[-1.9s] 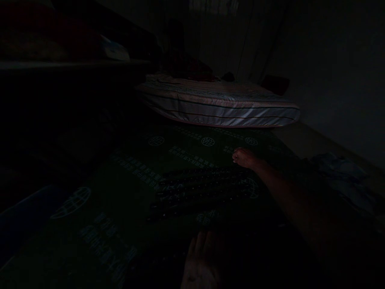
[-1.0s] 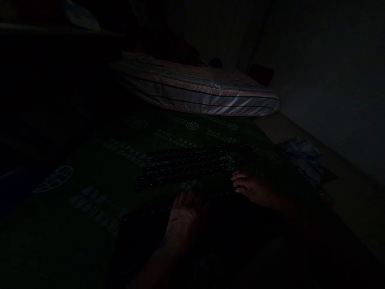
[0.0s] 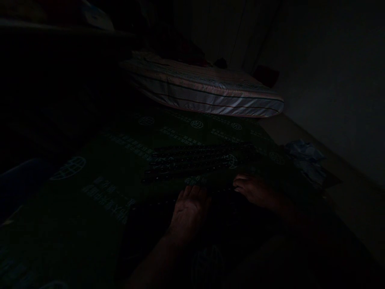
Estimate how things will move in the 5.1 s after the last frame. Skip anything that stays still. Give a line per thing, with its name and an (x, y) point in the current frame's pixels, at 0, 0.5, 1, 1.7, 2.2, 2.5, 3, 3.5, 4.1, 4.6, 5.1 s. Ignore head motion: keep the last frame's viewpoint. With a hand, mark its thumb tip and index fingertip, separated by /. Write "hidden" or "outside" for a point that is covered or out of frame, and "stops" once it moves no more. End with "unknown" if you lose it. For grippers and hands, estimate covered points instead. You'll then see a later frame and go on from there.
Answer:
right hand: (236, 189)/(234, 192) (236, 189)/(234, 192) (236, 189)/(232, 190) (237, 190)/(232, 189) (237, 195)/(231, 190) (238, 195)/(232, 190) (238, 195)/(233, 189) (240, 193)/(234, 187) (249, 190)/(241, 182) (241, 192)/(236, 186) (239, 195)/(233, 190)

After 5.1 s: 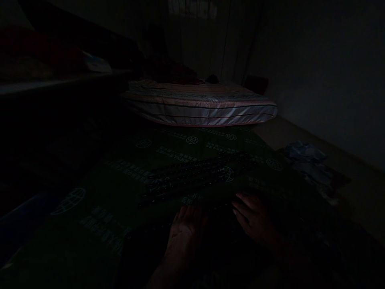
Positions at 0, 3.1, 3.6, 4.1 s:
black keycap: hidden (218, 156) (220, 148) (228, 166)
right hand: (238, 211)/(232, 205) (219, 157)/(217, 158) (220, 149)/(218, 150) (229, 168)/(227, 168)

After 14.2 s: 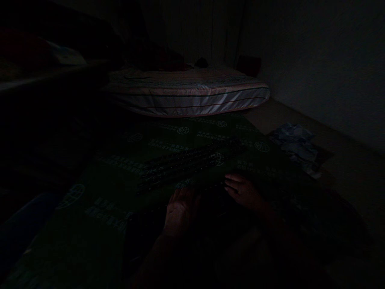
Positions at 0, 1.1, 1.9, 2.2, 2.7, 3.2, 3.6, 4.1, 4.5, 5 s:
right hand: (227, 188)/(223, 185) (235, 186)/(223, 184) (237, 182)/(226, 176) (241, 177)/(233, 172) (230, 176)/(226, 175) (225, 175)/(228, 178) stops

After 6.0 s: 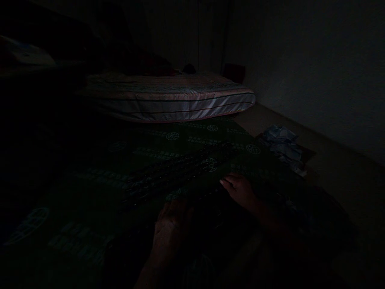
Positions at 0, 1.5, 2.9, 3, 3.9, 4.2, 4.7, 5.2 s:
black keycap: hidden (204, 146) (228, 181) (228, 184) (226, 186) (226, 186) (225, 187) hidden
right hand: (222, 181)/(223, 187) (207, 148)/(203, 148) (230, 181)/(228, 185) (230, 185)/(227, 188) (228, 187)/(224, 190) (228, 188)/(226, 190) (229, 188)/(228, 191) (229, 191)/(225, 191)

